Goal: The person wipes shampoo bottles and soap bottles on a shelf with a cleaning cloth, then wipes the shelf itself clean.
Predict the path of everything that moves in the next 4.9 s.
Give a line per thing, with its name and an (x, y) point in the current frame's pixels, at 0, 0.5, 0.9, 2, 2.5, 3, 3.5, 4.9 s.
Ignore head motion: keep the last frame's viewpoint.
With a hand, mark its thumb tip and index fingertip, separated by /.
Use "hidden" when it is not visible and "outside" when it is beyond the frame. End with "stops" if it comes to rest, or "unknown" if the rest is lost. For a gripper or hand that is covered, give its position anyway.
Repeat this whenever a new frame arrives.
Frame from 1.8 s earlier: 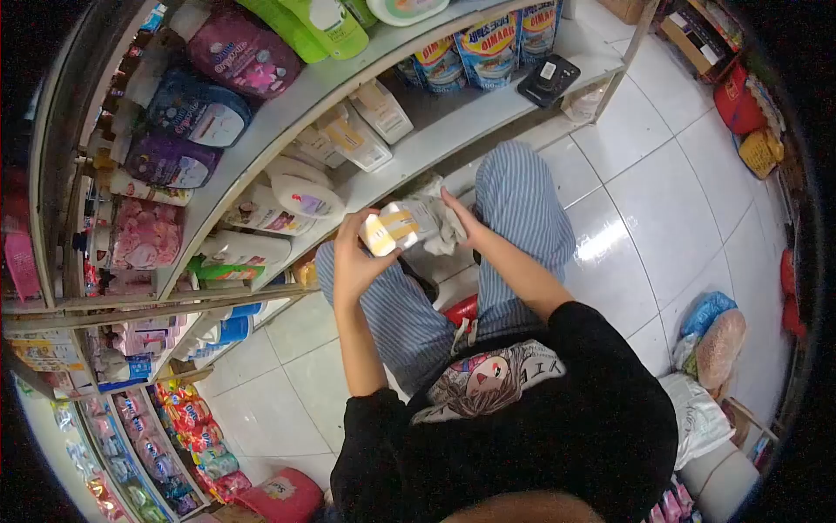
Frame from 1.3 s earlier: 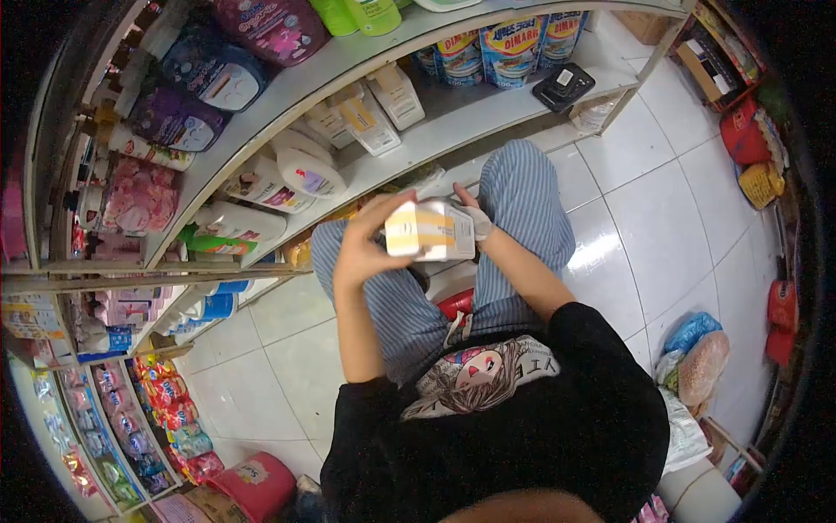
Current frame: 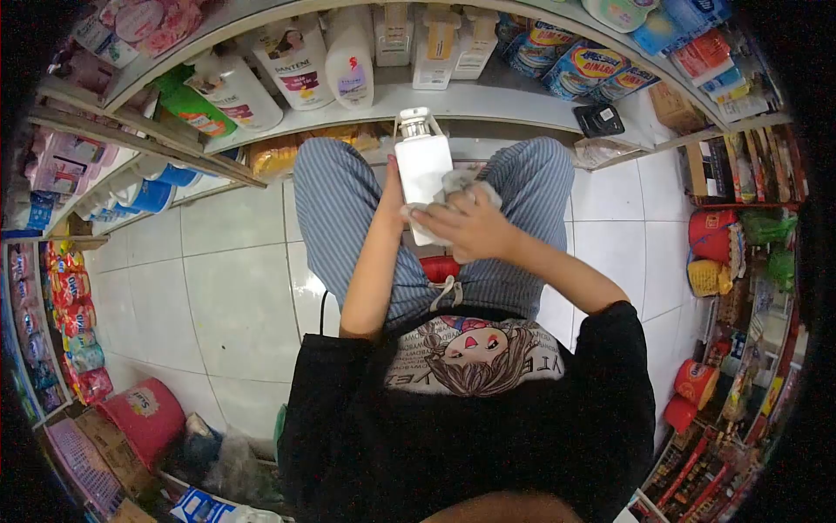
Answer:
grey cleaning cloth: (464, 199) (457, 185) (464, 190) (458, 187) (457, 191) (455, 191) (454, 193) (449, 178)
left hand: (379, 151)/(428, 141) (396, 148)/(440, 149) (406, 149)/(450, 151) (408, 150)/(443, 151) (411, 150)/(445, 152) (405, 152)/(436, 152) (404, 153)/(432, 155) (383, 150)/(423, 147)
right hand: (449, 237)/(416, 217) (447, 212)/(425, 186) (451, 223)/(435, 201) (448, 214)/(443, 199) (448, 220)/(439, 204) (444, 214)/(436, 202) (444, 215)/(439, 201) (428, 202)/(425, 184)

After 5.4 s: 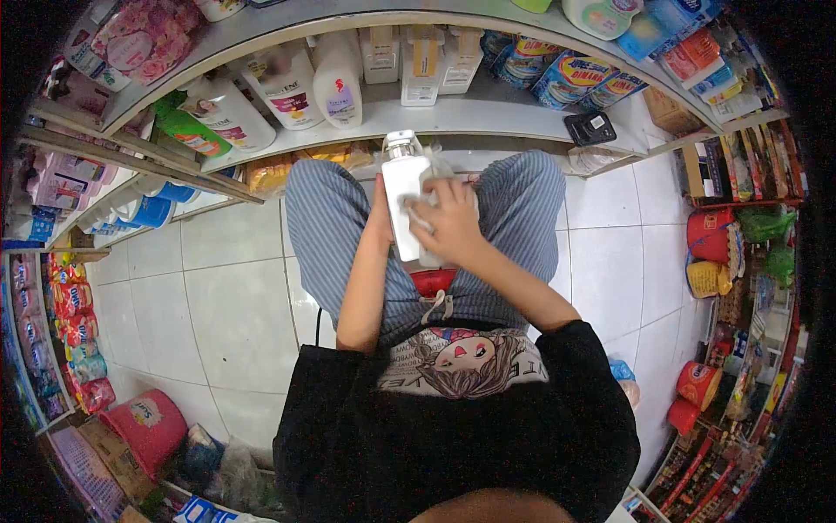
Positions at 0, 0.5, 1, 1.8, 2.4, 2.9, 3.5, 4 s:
white pump bottle with yellow-striped band: (409, 200) (409, 200) (418, 209) (409, 200) (406, 199) (418, 187) (429, 248) (453, 245)
grey cleaning cloth: (435, 194) (434, 190) (439, 186) (434, 226) (439, 236) (448, 240) (493, 229) (520, 225)
left hand: (373, 169)/(414, 166) (379, 171)/(415, 171) (384, 177)/(419, 179) (376, 169)/(421, 168) (369, 174)/(398, 170) (434, 210)/(383, 152) (424, 261)/(399, 199) (470, 281)/(416, 187)
right hand: (413, 229)/(410, 205) (410, 237)/(408, 215) (417, 228)/(410, 206) (432, 211)/(439, 186) (419, 216)/(435, 190) (424, 253)/(461, 188) (460, 265)/(487, 181) (472, 283)/(519, 216)

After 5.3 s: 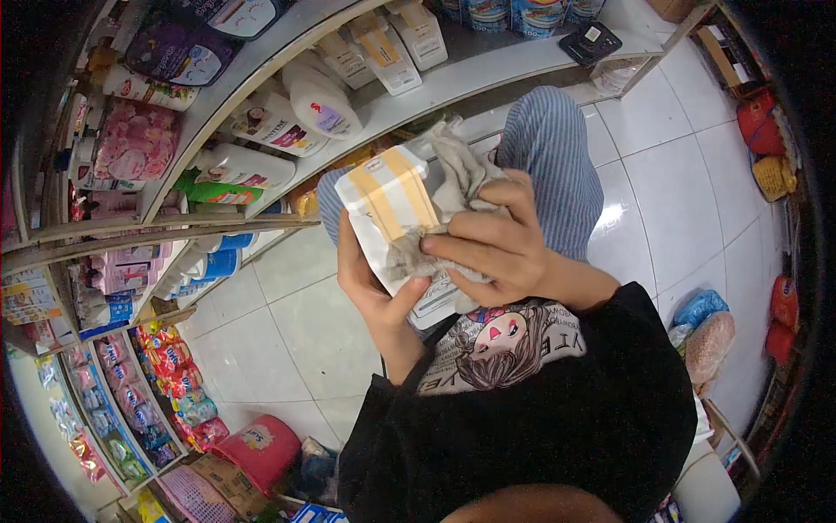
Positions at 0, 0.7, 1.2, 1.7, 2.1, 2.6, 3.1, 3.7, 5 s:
white pump bottle with yellow-striped band: (398, 233) (403, 230) (419, 240) (447, 240) (427, 210) (417, 213) (406, 208) (408, 208) (394, 270)
grey cleaning cloth: (451, 203) (448, 184) (454, 197) (495, 229) (485, 225) (473, 224) (485, 227) (463, 230) (393, 271)
left hand: (426, 276)/(354, 199) (426, 269)/(352, 197) (407, 284)/(389, 200) (448, 284)/(406, 190) (467, 247)/(362, 187) (463, 247)/(322, 240) (445, 238)/(306, 252) (444, 240)/(326, 242) (371, 272)/(361, 222)
right hand: (454, 263)/(431, 241) (456, 259)/(435, 238) (460, 283)/(445, 248) (492, 245)/(481, 211) (486, 284)/(486, 239) (449, 280)/(446, 242) (444, 289)/(451, 269) (449, 264)/(451, 224) (429, 258)/(422, 199)

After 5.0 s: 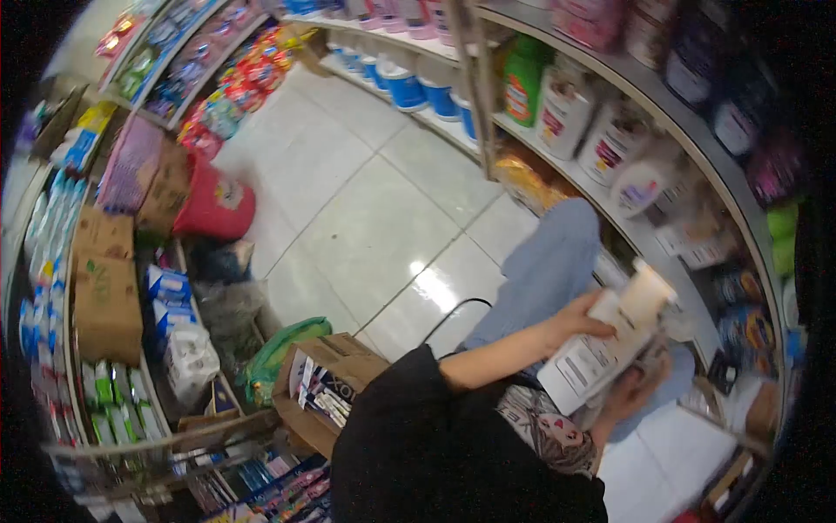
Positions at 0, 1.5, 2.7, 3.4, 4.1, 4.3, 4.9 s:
white pump bottle with yellow-striped band: (606, 344) (663, 265) (651, 231) (647, 223) (648, 221) (649, 222) (657, 229)
grey cleaning cloth: (643, 366) (646, 285) (685, 295) stops
white pump bottle with yellow-striped band: (690, 237) (690, 237) (682, 243) (680, 251) (691, 236) stops
left hand: (608, 332)/(624, 295) (654, 291)/(672, 239) (647, 256)/(648, 206) (646, 248)/(639, 199) (646, 248)/(638, 196) (645, 248)/(640, 198) (646, 251)/(648, 200)
right hand: (635, 374)/(656, 342) (653, 287)/(686, 270) (700, 239)/(695, 213) (695, 259)/(701, 227) (702, 235)/(711, 207) (701, 234)/(709, 205) (672, 246)/(676, 217)

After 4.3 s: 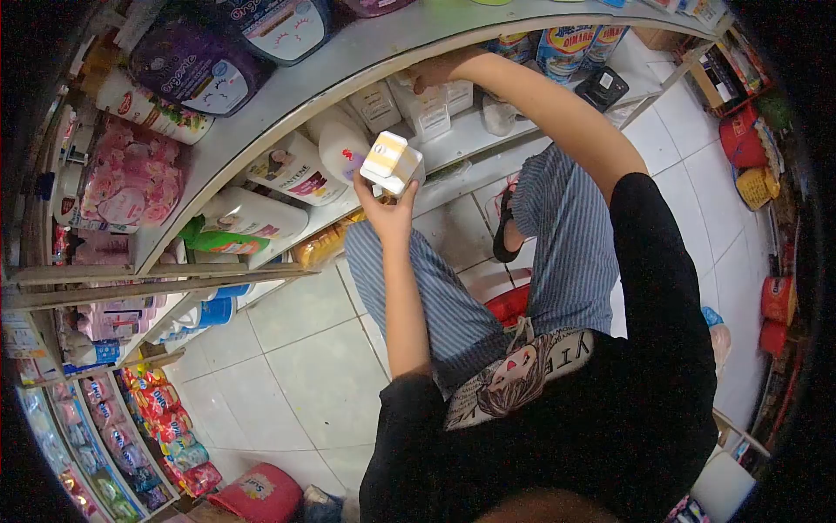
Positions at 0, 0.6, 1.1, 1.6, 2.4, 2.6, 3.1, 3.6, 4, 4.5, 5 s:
white pump bottle with yellow-striped band: (391, 165) (397, 164) (402, 139) (387, 123) stops
grey cleaning cloth: (499, 116) (499, 116) (499, 116) (499, 116) (499, 116) (499, 116) (499, 116) (512, 106) (494, 132) (514, 128) (521, 108)
left hand: (415, 184)/(360, 169) (420, 183)/(364, 161) (405, 184)/(361, 172) (401, 180)/(354, 175) (395, 175)/(336, 176) (398, 179)/(339, 177) (401, 177)/(339, 178) (395, 179)/(349, 183) (389, 179)/(356, 182) (380, 184)/(357, 185) (378, 186)/(359, 187)
right hand: (426, 97)/(399, 70) (418, 161)/(386, 142) (402, 127)/(376, 108) (391, 108)/(356, 83) (462, 71)/(447, 33) (454, 78)/(445, 40) (451, 80)/(438, 36) (490, 109)/(494, 84) (478, 145)/(480, 135) (490, 132)/(491, 121) (516, 109)/(517, 95)

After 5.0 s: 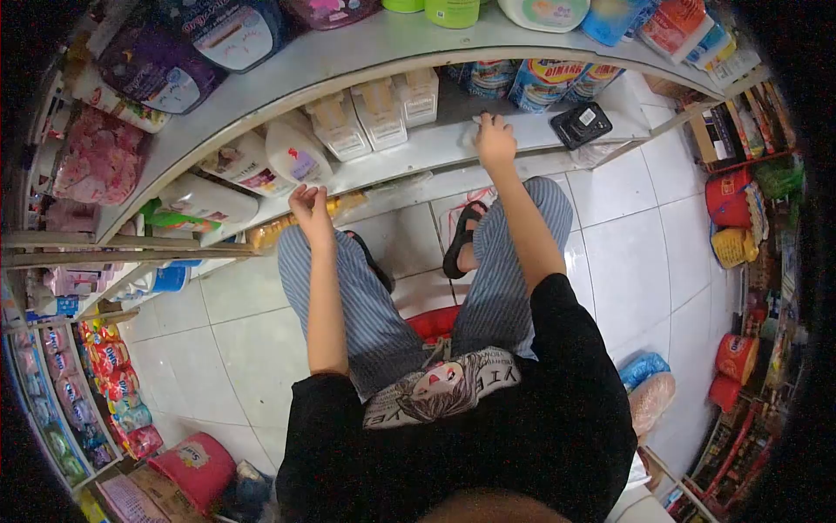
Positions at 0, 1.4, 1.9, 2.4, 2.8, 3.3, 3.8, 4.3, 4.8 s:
grey cleaning cloth: (483, 132) (465, 148) (317, 79) (199, 150) (355, 72) (311, 98) (391, 66) stops
left hand: (322, 190)/(305, 187) (318, 203)/(301, 199) (311, 227)/(301, 222) (297, 237)/(292, 235) (288, 242)/(282, 240) (293, 236)/(288, 234) (224, 212)/(175, 230) (235, 192)/(187, 209) (237, 190)/(190, 209)
right hand: (481, 131)/(486, 117) (465, 144)/(467, 119) (311, 75)/(317, 60) (185, 151)/(187, 139) (345, 54)/(358, 44) (304, 88)/(296, 76) (386, 49)/(393, 37) (378, 45)/(386, 36) (378, 45)/(385, 34)

